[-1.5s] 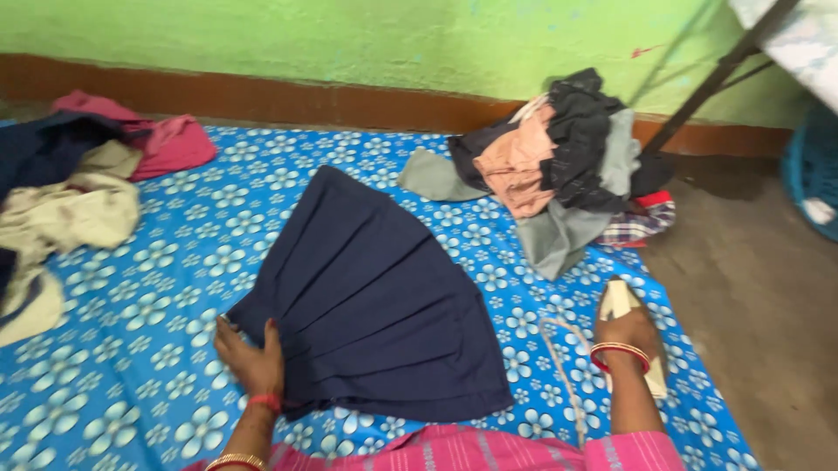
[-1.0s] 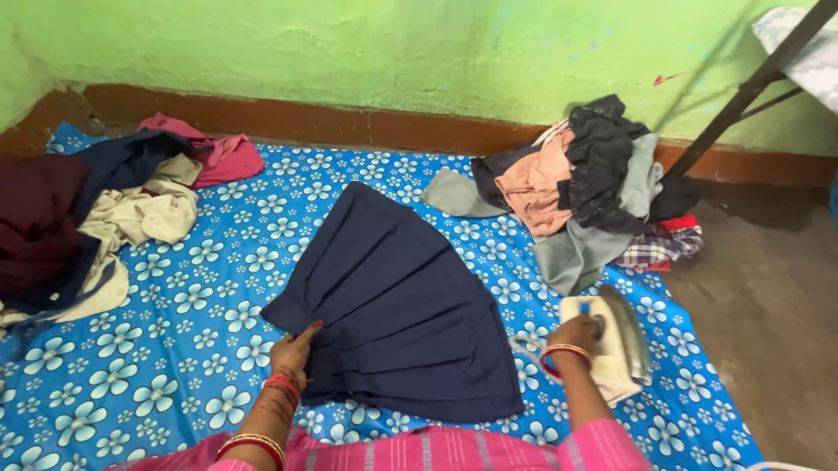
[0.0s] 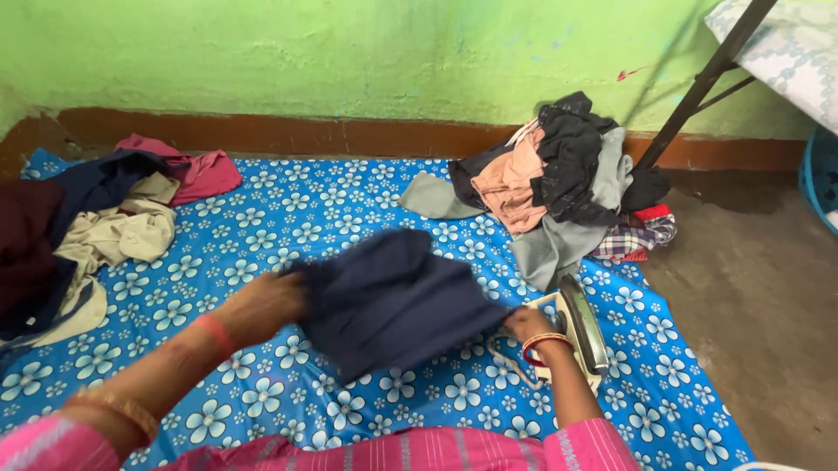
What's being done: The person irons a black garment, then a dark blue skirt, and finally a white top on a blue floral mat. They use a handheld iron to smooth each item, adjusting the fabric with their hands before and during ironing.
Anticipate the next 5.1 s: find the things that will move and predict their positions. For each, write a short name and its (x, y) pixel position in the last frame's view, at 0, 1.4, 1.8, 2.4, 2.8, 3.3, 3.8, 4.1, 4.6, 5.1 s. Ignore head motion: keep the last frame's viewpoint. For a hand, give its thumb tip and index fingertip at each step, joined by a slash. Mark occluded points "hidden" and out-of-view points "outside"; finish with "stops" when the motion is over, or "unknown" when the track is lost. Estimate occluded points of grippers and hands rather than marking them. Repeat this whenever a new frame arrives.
dark blue pleated skirt: (393, 304) (358, 215) (343, 314) (354, 310) (361, 312) (353, 312) stops
left hand: (285, 310)/(296, 317) (219, 243)/(232, 230) (288, 384)/(286, 388) (269, 348)/(225, 340) (255, 339)/(246, 341) (311, 333)/(294, 312) (343, 339)/(299, 307) (333, 341)/(299, 303) stops
right hand: (502, 321)/(499, 323) (517, 231)/(526, 228) (472, 351)/(493, 335) (469, 324)/(475, 310) (442, 360)/(443, 331) (406, 353)/(407, 309) (397, 379)/(409, 325) (365, 322)/(378, 291) (387, 247)/(374, 245) (342, 270)/(336, 246)

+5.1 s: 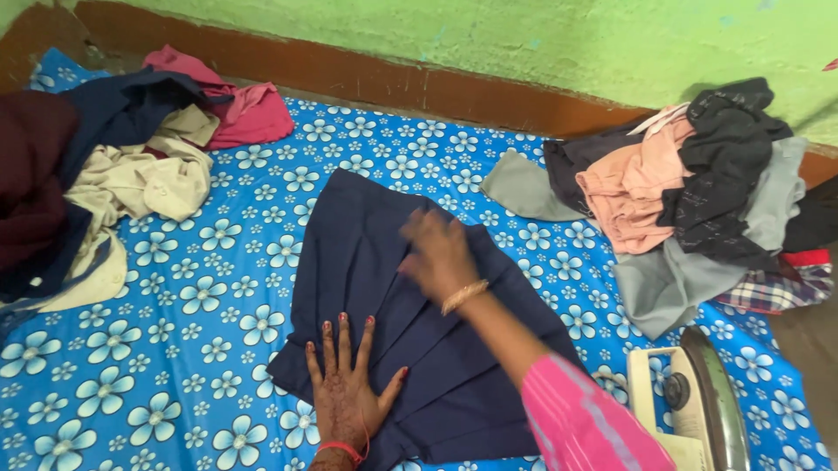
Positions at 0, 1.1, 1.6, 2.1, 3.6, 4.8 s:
cream electric iron: (689, 403) (696, 403) (731, 417) (762, 407) (580, 408) (593, 368)
left hand: (405, 370)/(368, 319) outside/(441, 427) outside/(438, 453) outside/(472, 413) outside/(356, 392) outside/(355, 392)
right hand: (416, 271)/(411, 238) (633, 400)/(655, 382) (662, 386)/(700, 391) (736, 386)/(765, 389) (575, 377)/(599, 369) (591, 329)/(606, 341)

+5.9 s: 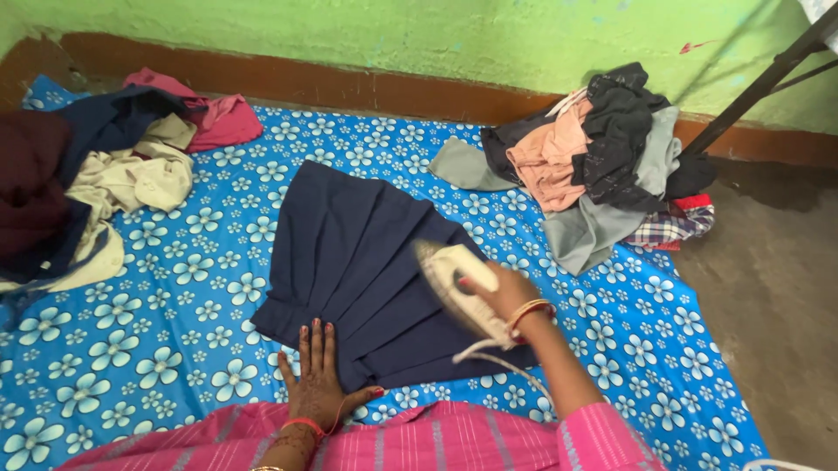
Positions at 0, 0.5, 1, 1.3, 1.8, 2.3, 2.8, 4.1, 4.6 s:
cream electric iron: (465, 290) (437, 296) (457, 282) (464, 267) (509, 290) (484, 304) (454, 292) (367, 280) (384, 208)
left hand: (385, 393)/(325, 326) (389, 395)/(328, 329) (389, 398)/(329, 332) (390, 395)/(330, 330) (391, 395)/(330, 328) (389, 394)/(330, 327) (390, 395)/(329, 327) (389, 384)/(325, 322) (345, 353)/(334, 311)
right hand: (463, 286)/(480, 280) (428, 277)/(450, 277) (453, 261)/(474, 269) (459, 244)/(480, 251) (507, 267)/(534, 269) (485, 281)/(505, 283) (447, 280)/(467, 280) (364, 262)/(385, 253) (376, 187)/(398, 190)

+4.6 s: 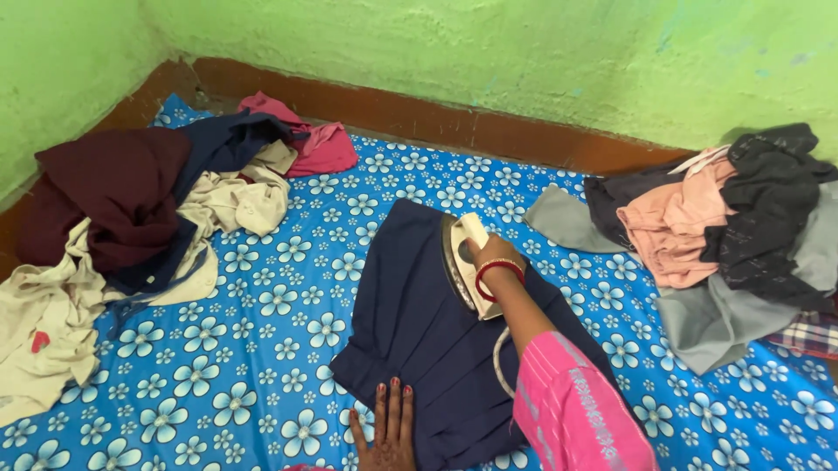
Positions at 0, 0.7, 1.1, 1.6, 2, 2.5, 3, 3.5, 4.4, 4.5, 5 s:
cream electric iron: (471, 266) (443, 274) (424, 283) (445, 256) (437, 244) (470, 258) (558, 298) (778, 409) (820, 463) outside (837, 448)
left hand: (412, 425)/(407, 377) (403, 366)/(358, 332) (404, 365)/(359, 331) (402, 366)/(359, 333) (403, 367)/(360, 333) (402, 370)/(359, 335) (401, 374)/(359, 339) (401, 371)/(359, 336) outside/(592, 466) outside/(595, 463) outside/(539, 457)
right hand: (467, 243)/(488, 248) (445, 269)/(462, 263) (418, 268)/(437, 257) (433, 237)/(454, 238) (429, 222)/(449, 226) (463, 236)/(485, 240) (556, 271)/(575, 281) (782, 392)/(796, 413) outside outside (833, 470)/outside

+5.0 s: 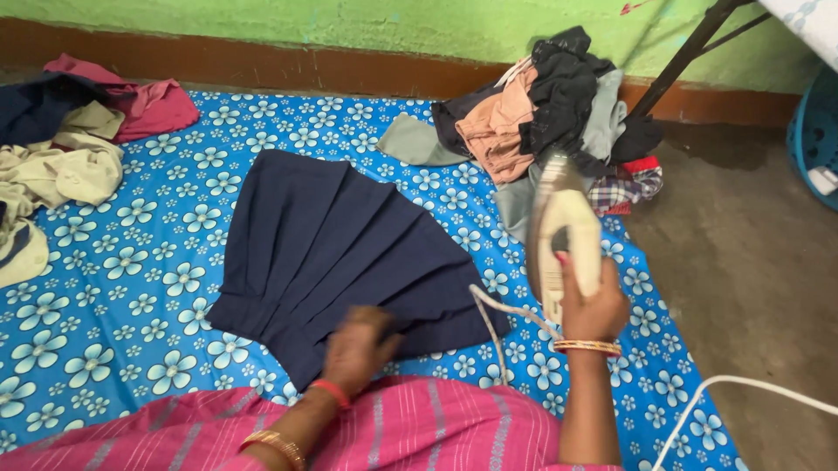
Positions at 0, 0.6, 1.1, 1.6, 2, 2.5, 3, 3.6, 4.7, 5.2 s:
dark blue pleated skirt: (340, 268) (352, 254) (344, 262) (349, 265) (353, 266) (345, 262) stops
cream electric iron: (566, 242) (403, 324) (418, 328) (546, 286) (672, 202) (400, 323) (409, 320) (452, 290) (416, 298) (459, 274)
left hand: (400, 343)/(391, 319) (315, 344)/(312, 360) (302, 362)/(299, 371) (295, 369)/(302, 374) (296, 370)/(302, 373) (302, 371)/(302, 378) (301, 369)/(296, 378) (301, 368)/(300, 375) stops
right hand: (561, 256)/(582, 264) (405, 325)/(418, 303) (426, 327)/(441, 312) (537, 279)/(560, 278) (671, 234)/(700, 227) (411, 324)/(418, 304) (428, 314)/(429, 291) (468, 287)/(474, 272) (408, 283)/(439, 285) (456, 253)/(485, 266)

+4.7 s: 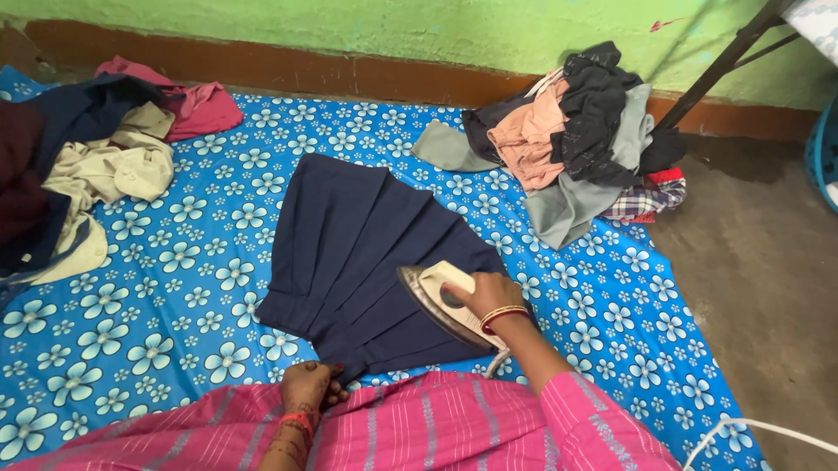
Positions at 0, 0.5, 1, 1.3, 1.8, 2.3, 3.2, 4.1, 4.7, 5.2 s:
dark blue pleated skirt: (376, 268) (378, 272) (381, 274) (380, 270) (384, 273) (382, 274) (386, 275) (395, 272) (358, 323) (563, 71)
cream electric iron: (449, 304) (489, 281) (450, 295) (421, 302) (517, 273) (579, 272) (553, 278) stops
left hand: (337, 367)/(338, 373) (334, 367)/(337, 372) (337, 370)/(340, 374) (341, 369)/(339, 379) (335, 368)/(339, 372) (336, 368)/(336, 375) (339, 373)/(342, 380) (395, 317)/(334, 281) (375, 325)/(365, 325) (246, 274)/(236, 277)
right hand: (444, 288)/(473, 291) (488, 260)/(515, 274) (445, 282)/(470, 284) (414, 287)/(444, 289) (518, 262)/(523, 266) (554, 271)/(570, 263) (512, 291)/(530, 280) (408, 303)/(394, 278) (360, 368)/(368, 291) (570, 79)/(624, 31)

